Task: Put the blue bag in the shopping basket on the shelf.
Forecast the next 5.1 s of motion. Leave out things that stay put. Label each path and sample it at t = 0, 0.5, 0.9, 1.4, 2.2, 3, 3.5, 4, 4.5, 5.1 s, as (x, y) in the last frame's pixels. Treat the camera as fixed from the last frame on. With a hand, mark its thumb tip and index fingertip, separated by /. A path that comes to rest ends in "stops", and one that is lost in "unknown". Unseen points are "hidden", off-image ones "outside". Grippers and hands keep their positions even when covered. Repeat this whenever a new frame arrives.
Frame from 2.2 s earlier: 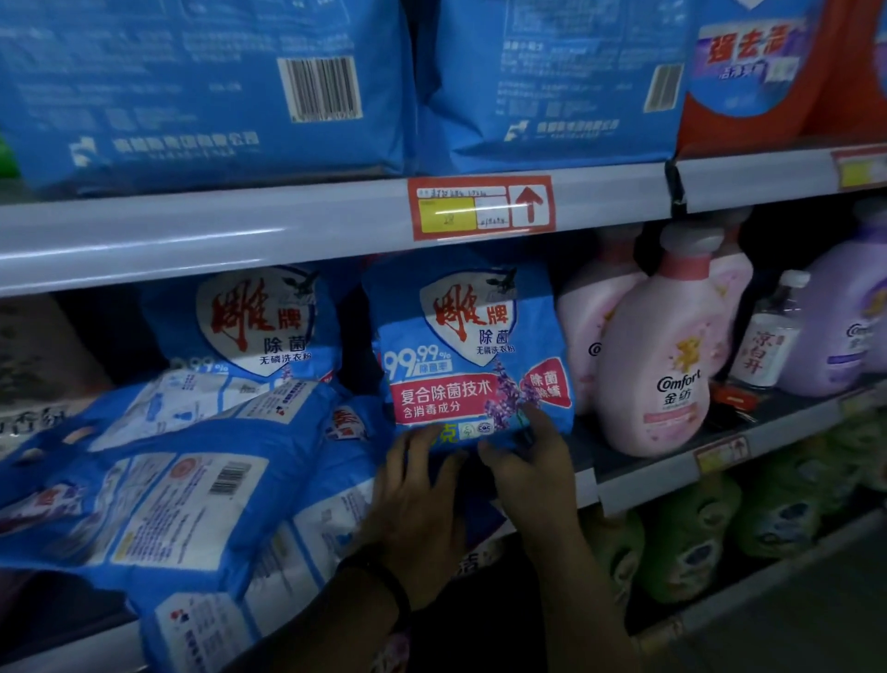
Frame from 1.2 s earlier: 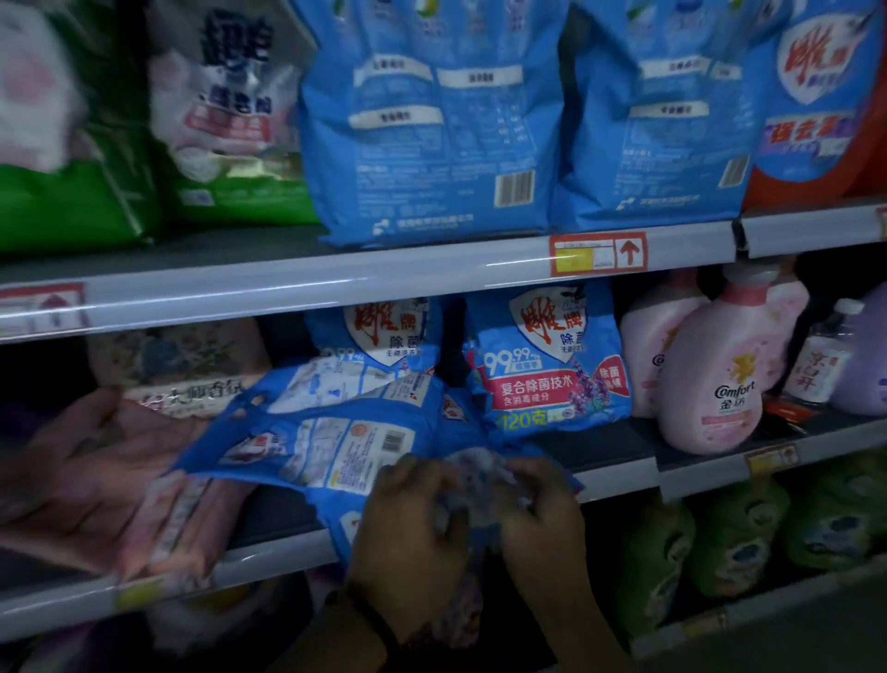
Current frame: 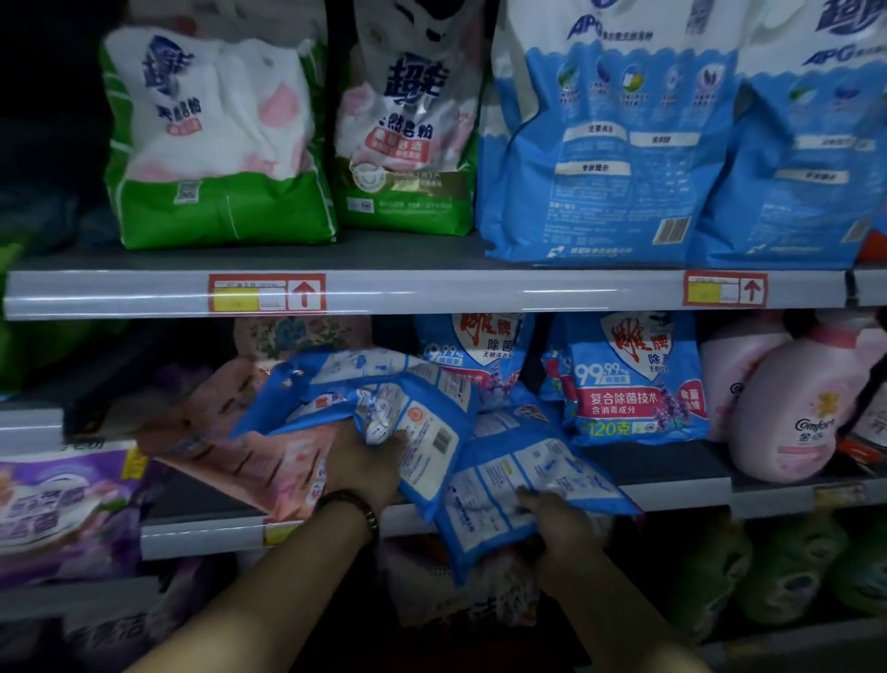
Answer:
blue detergent powder bag: (520, 479) (502, 483) (501, 485) (614, 426) (484, 607) (535, 537) (508, 486) (523, 424) (485, 375) (483, 373)
blue detergent powder bag: (374, 412) (310, 425) (298, 418) stops
left hand: (401, 429)/(389, 415) (319, 432)/(327, 460) (393, 531)/(377, 492) (554, 578)/(539, 494) outside/(444, 664) (404, 429)/(439, 451) (425, 420)/(446, 440) (496, 467)/(480, 437) (465, 411)/(428, 378) (488, 469)/(476, 427)
right hand: (506, 497)/(511, 503) (531, 474)/(510, 515) (528, 457)/(516, 472) (525, 489)/(520, 501) (594, 518)/(509, 569) (658, 434)/(616, 419) (585, 509)/(567, 468) (561, 450)/(556, 447) (515, 389)/(538, 390) (495, 453)/(521, 417)

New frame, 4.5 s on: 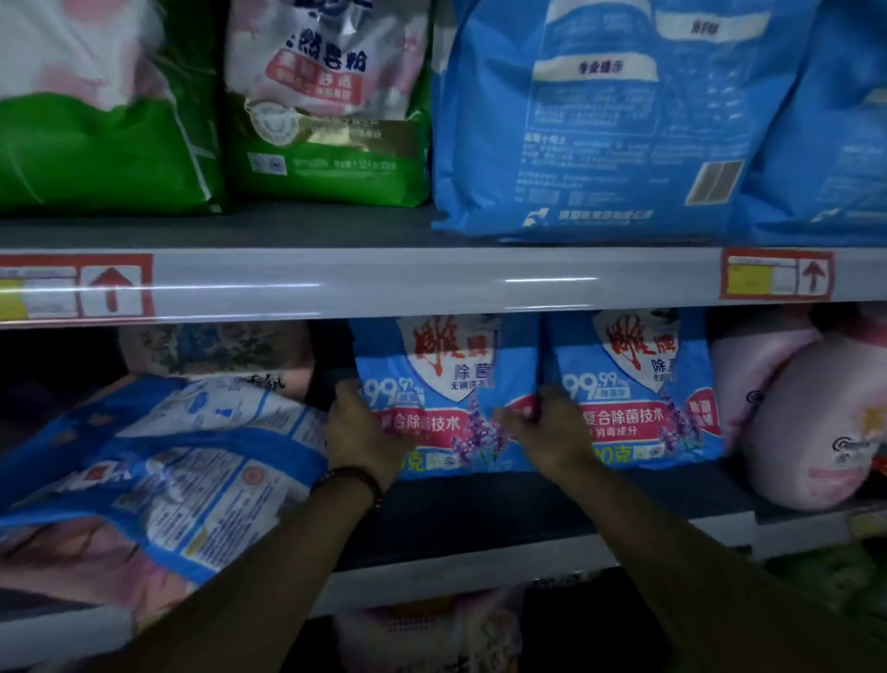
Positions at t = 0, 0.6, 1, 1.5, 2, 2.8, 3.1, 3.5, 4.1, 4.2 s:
blue detergent powder bag: (446, 393) (444, 391) (438, 396) (400, 394) stops
blue detergent powder bag: (187, 465) (187, 465) (187, 465) (192, 466) (193, 448) (294, 617) outside (425, 613) (473, 405) (472, 409)
left hand: (422, 439)/(374, 396) (453, 516)/(438, 457) (445, 524)/(442, 480) outside (191, 671)/(180, 672) outside outside (312, 572)/(317, 552) (418, 368)/(409, 381) (413, 374)/(406, 396)
right hand: (487, 409)/(518, 406) (463, 491)/(496, 441) (454, 495)/(479, 474) (167, 635)/(257, 474) (250, 531)/(270, 479) outside/(485, 666) outside outside/(514, 640) (533, 426)/(545, 415) (537, 424)/(553, 422)

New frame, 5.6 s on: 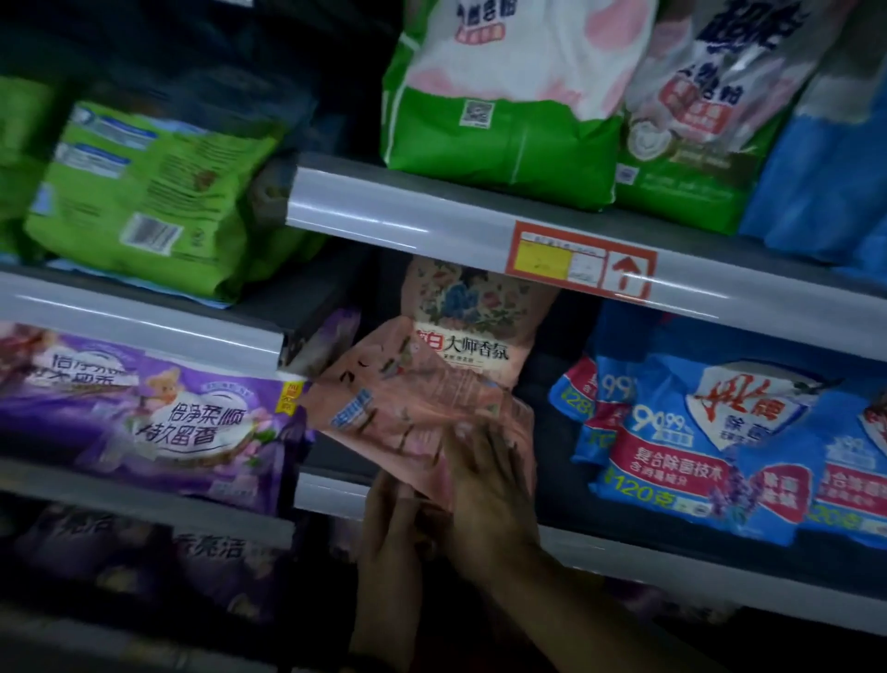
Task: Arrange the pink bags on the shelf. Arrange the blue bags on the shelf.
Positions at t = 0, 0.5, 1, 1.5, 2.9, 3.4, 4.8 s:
pink detergent bag: (416, 409) (443, 399) (557, 436) (482, 472) (466, 352) (528, 357) hidden
left hand: (411, 486)/(407, 456) (418, 498)/(400, 470) (427, 559)/(404, 503) (388, 570)/(400, 538) (423, 417)/(405, 387) (581, 449)/(587, 431) outside
right hand: (415, 500)/(443, 422) (497, 441)/(484, 430) (666, 466)/(626, 451) (577, 490)/(551, 478) (512, 440)/(519, 400) (639, 493)/(633, 433) outside

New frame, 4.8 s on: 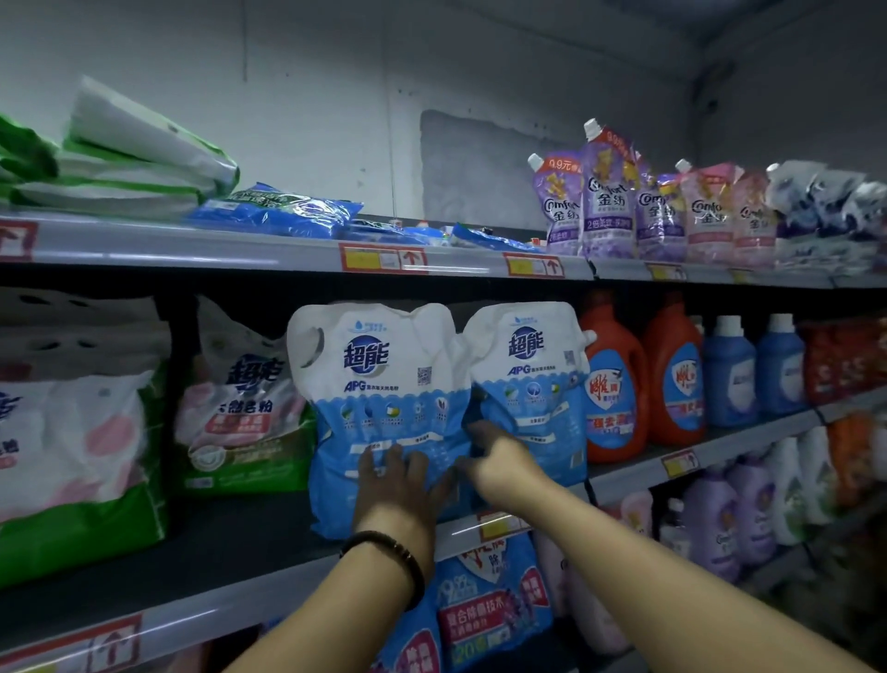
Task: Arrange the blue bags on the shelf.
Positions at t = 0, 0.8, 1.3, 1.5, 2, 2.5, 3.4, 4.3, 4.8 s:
blue and white spouted pouch: (529, 393) (540, 398) (613, 410) (681, 475) (657, 404) (577, 389) (531, 396) stops
blue and white spouted pouch: (384, 413) (376, 421) (371, 420) (373, 420) (377, 418) (377, 418) (377, 418) (382, 414) (262, 422)
left hand: (433, 536)/(452, 450) (423, 489)/(458, 452) (397, 505)/(451, 448) (437, 526)/(448, 451) (643, 504)/(590, 468) (600, 449)/(546, 416) (521, 424)/(489, 408) (471, 471)/(465, 418) (380, 483)/(368, 466)
right hand: (458, 456)/(460, 431) (485, 374)/(491, 373) (618, 290)/(632, 332) (647, 305)/(706, 340) (739, 242)/(714, 293) (676, 303)/(678, 348) (559, 423)/(566, 408) (477, 438)/(468, 422) (438, 464)/(442, 438)

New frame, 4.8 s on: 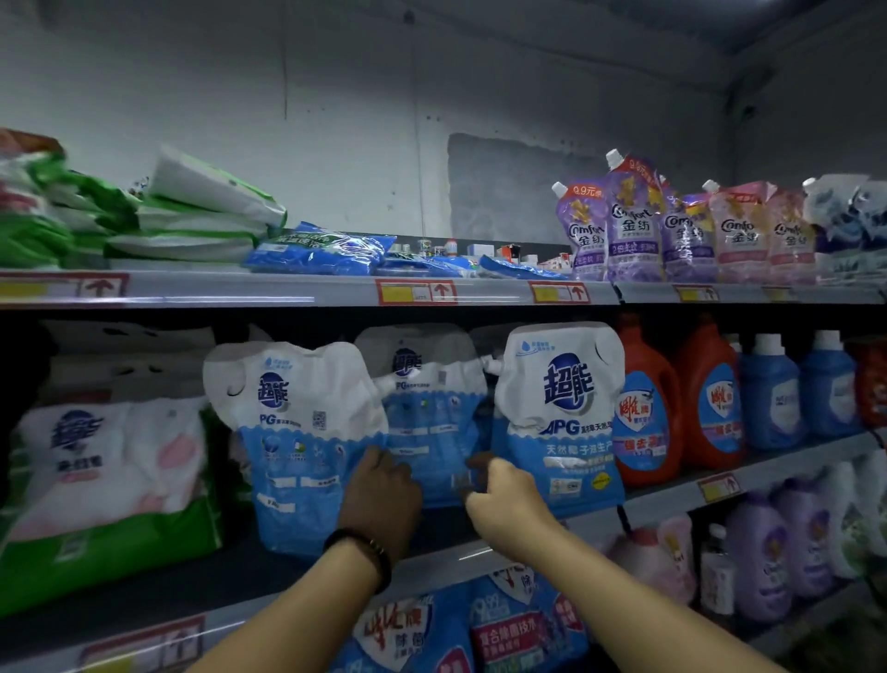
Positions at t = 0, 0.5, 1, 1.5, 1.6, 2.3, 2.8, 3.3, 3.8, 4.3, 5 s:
blue and white spouted pouch: (305, 444) (255, 442) (255, 444) (254, 441) (253, 442) (249, 446) (256, 441) (266, 438) stops
blue and white spouted pouch: (427, 413) (405, 414) (412, 415) (403, 434) (392, 444) (418, 428) (402, 438) (387, 417) (396, 422) (419, 425) (401, 415)
left hand: (412, 502)/(400, 486) (328, 536)/(329, 524) (340, 528)/(354, 513) (340, 532)/(344, 466) (348, 520)/(336, 452) (366, 537)/(352, 446) (366, 558)/(352, 447) (368, 559)/(372, 464) (362, 568)/(363, 493) (355, 571)/(363, 503) (355, 571)/(359, 511)
right hand: (466, 486)/(470, 461) (382, 493)/(388, 463) (371, 433)/(392, 409) (385, 440)/(382, 440) (397, 446)/(403, 450) (383, 470)/(465, 442) (408, 469)/(424, 447) (408, 472)/(427, 433) (389, 535)/(389, 480) (426, 500)/(416, 456) (372, 498)/(371, 448)

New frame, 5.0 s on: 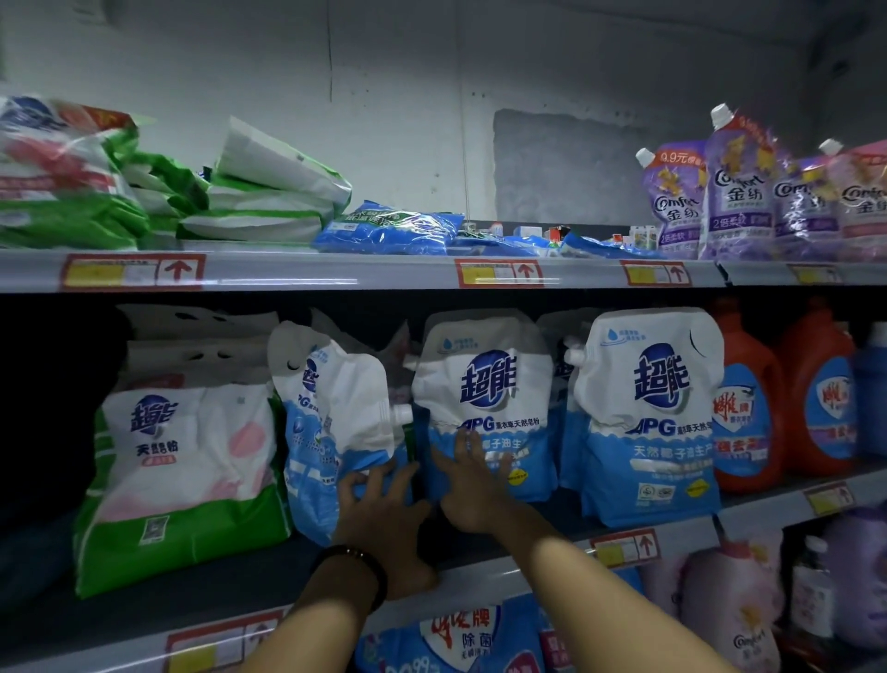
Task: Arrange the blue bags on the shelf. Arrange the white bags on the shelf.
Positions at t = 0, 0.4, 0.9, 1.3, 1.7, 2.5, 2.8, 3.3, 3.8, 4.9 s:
blue and white spouted pouch: (340, 430) (328, 434) (303, 431) (314, 490) (352, 503) (497, 421) (505, 434) (501, 432) (499, 435) (480, 437)
white and green soap powder bag: (183, 479) (183, 479) (183, 479) (183, 479) (183, 479) (183, 479) (183, 479) (183, 479) (183, 479) (198, 468)
left hand: (433, 573)/(431, 507) (426, 580)/(435, 535) (409, 500)/(312, 474) (352, 519)/(291, 478) (324, 519)/(294, 509) (456, 443)/(456, 434) (461, 452)/(460, 446) (451, 444)/(456, 456) (406, 490)/(383, 488) (213, 567)/(194, 518)
right hand: (442, 493)/(439, 440) (358, 428)/(382, 457) (325, 395)/(340, 415) (300, 379)/(310, 415) (379, 479)/(429, 436) (525, 458)/(548, 397) (534, 466)/(559, 422) (461, 438)/(528, 388) (468, 447)/(533, 396) (230, 498)/(242, 460)

